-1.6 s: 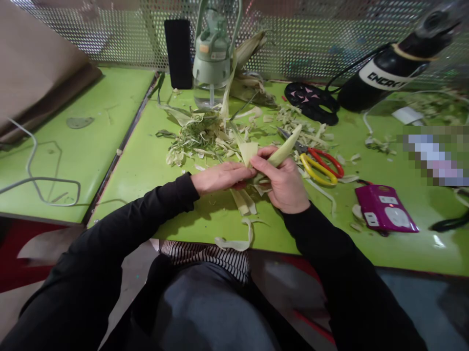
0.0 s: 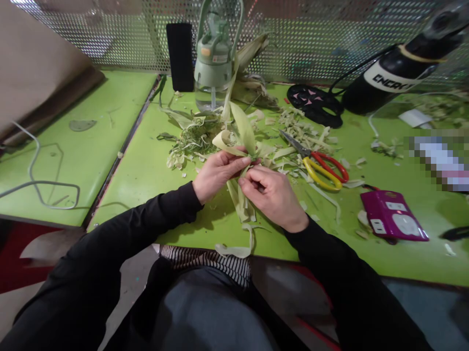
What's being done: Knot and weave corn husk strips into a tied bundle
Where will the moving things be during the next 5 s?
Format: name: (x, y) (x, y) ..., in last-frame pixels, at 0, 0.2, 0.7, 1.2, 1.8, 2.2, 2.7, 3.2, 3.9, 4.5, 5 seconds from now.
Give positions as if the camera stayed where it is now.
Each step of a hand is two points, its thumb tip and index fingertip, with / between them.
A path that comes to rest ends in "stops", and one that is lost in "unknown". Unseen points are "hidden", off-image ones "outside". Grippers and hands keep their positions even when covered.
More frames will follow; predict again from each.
knotted corn husk bundle: (248, 152) (248, 153) (251, 156) (254, 159) (255, 166) (261, 171) (257, 182) (250, 153) (251, 155) (250, 159) (247, 155)
left hand: (250, 159)/(251, 155) (250, 155)/(252, 154) (254, 166)/(248, 163) (253, 165)/(252, 162) (255, 173)/(254, 174) (257, 173)/(261, 184) (263, 186)/(264, 199) (249, 160)/(261, 156) (255, 166)/(256, 161) (252, 161)/(254, 165) (248, 160)/(248, 160)
right hand: (240, 179)/(254, 194) (242, 175)/(252, 189) (254, 168)/(259, 178) (261, 180)/(268, 189) (274, 150)/(265, 163) (255, 163)/(257, 164) (246, 163)/(249, 166) (243, 169)/(255, 182) (245, 178)/(247, 189) (257, 163)/(258, 168) (245, 169)/(246, 176)

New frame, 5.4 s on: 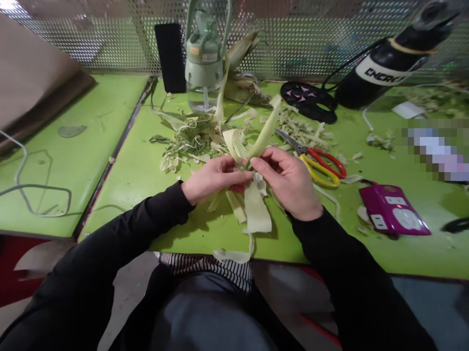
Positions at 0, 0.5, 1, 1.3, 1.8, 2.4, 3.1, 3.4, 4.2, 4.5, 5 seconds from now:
knotted corn husk bundle: (248, 166) (247, 177) (250, 177) (251, 178) (253, 176) (237, 154) (241, 154) (241, 156) (245, 155) (247, 159) (248, 160)
left hand: (253, 176)/(252, 169) (251, 187)/(249, 183) (252, 184)/(247, 195) (257, 184)/(252, 195) (255, 177)/(256, 181) (235, 153)/(241, 156) (245, 158)/(242, 158) (246, 159)/(241, 164) (244, 160)/(246, 153) (242, 164)/(244, 159) (245, 166)/(237, 168)
right hand: (249, 161)/(251, 165) (243, 163)/(246, 166) (247, 162)/(252, 165) (248, 160)/(253, 164) (249, 164)/(252, 166) (269, 146)/(272, 151) (241, 177)/(255, 192) (239, 180)/(249, 197) (254, 161)/(256, 161) (251, 164)/(249, 169) (256, 153)/(255, 181)

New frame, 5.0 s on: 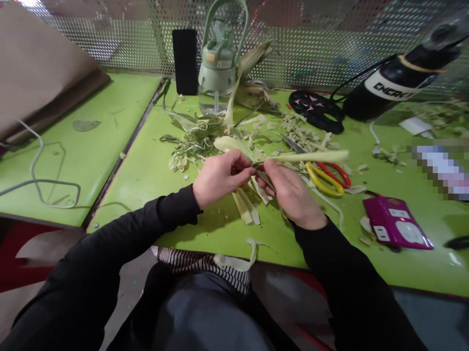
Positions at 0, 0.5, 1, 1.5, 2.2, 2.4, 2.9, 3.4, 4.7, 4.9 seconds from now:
knotted corn husk bundle: (256, 164) (257, 164) (261, 169) (268, 180) (265, 171) (266, 171) (264, 166) (256, 168) (259, 164) (262, 168)
left hand: (253, 170)/(245, 171) (256, 173)/(251, 169) (266, 174)/(255, 166) (271, 182)/(266, 186) (267, 178)/(262, 182) (267, 179)/(262, 180) (265, 169)/(258, 175) (259, 174)/(249, 170) (256, 170)/(250, 169) (259, 175)/(255, 172)
right hand: (265, 157)/(261, 184) (259, 162)/(262, 177) (265, 167)/(262, 167) (265, 169)/(265, 165) (264, 158)/(275, 166) (264, 158)/(275, 166) (273, 159)/(269, 159) (264, 163)/(264, 165) (257, 168)/(264, 163) (268, 161)/(268, 169)

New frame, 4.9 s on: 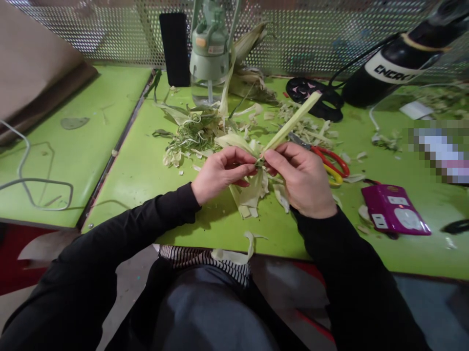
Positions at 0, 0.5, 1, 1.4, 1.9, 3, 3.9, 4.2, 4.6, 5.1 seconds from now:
knotted corn husk bundle: (259, 160) (257, 160) (256, 162) (261, 174) (266, 174) (256, 170) (258, 168) (261, 166) (263, 166) (256, 165)
left hand: (255, 167)/(251, 164) (259, 164)/(251, 162) (256, 163)/(251, 161) (266, 174)/(255, 172) (268, 175)/(259, 171) (259, 166)/(249, 166) (260, 169)/(250, 164) (257, 162)/(252, 161) stops
right hand: (264, 152)/(264, 160) (261, 156)/(259, 162) (263, 160)/(258, 158) (258, 162)/(259, 163) (264, 155)/(269, 165) (259, 170)/(261, 167) (259, 168)/(262, 163) (261, 163)/(262, 161) (264, 162)/(263, 160) (259, 168)/(261, 161)

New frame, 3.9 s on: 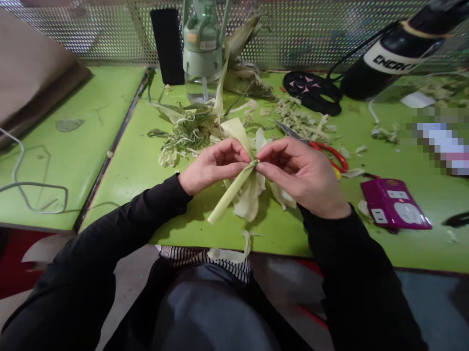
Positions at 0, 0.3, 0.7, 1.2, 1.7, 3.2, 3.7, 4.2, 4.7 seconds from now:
knotted corn husk bundle: (252, 165) (255, 163) (257, 163) (251, 162) (252, 170) (255, 169) (256, 188) (249, 159) (249, 168)
left hand: (254, 166)/(244, 162) (251, 159)/(246, 158) (253, 161)/(247, 159) (254, 161)/(244, 158) (254, 169)/(247, 165) (256, 169)/(253, 165) (257, 181)/(259, 179) (252, 156)/(252, 154) (262, 176)/(256, 167)
right hand: (253, 165)/(256, 160) (255, 160)/(257, 158) (258, 159)/(257, 157) (253, 165)/(255, 158) (257, 172)/(255, 167) (260, 164)/(261, 162) (251, 159)/(250, 174) (253, 167)/(259, 163) (258, 178)/(278, 196)

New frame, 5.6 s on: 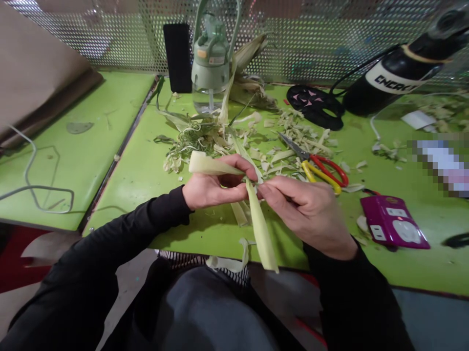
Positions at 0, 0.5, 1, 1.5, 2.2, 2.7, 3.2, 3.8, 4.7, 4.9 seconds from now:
knotted corn husk bundle: (248, 181) (253, 167) (251, 169) (253, 174) (248, 177) (255, 181) (254, 184) (258, 183) (263, 189) (264, 190)
left hand: (261, 190)/(252, 180) (259, 182)/(259, 164) (257, 179)/(253, 170) (260, 184)/(252, 171) (251, 179)/(250, 174) (265, 191)/(250, 189) (259, 188)/(249, 185) (260, 187)/(251, 184) (261, 190)/(258, 186) (263, 191)/(256, 189)
right hand: (259, 188)/(272, 210) (264, 171)/(257, 177) (253, 178)/(253, 165) (259, 173)/(259, 169) (248, 185)/(246, 186) (258, 178)/(255, 173) (257, 183)/(255, 170) (262, 171)/(265, 174) (261, 174)/(268, 183) (265, 172)/(271, 183)

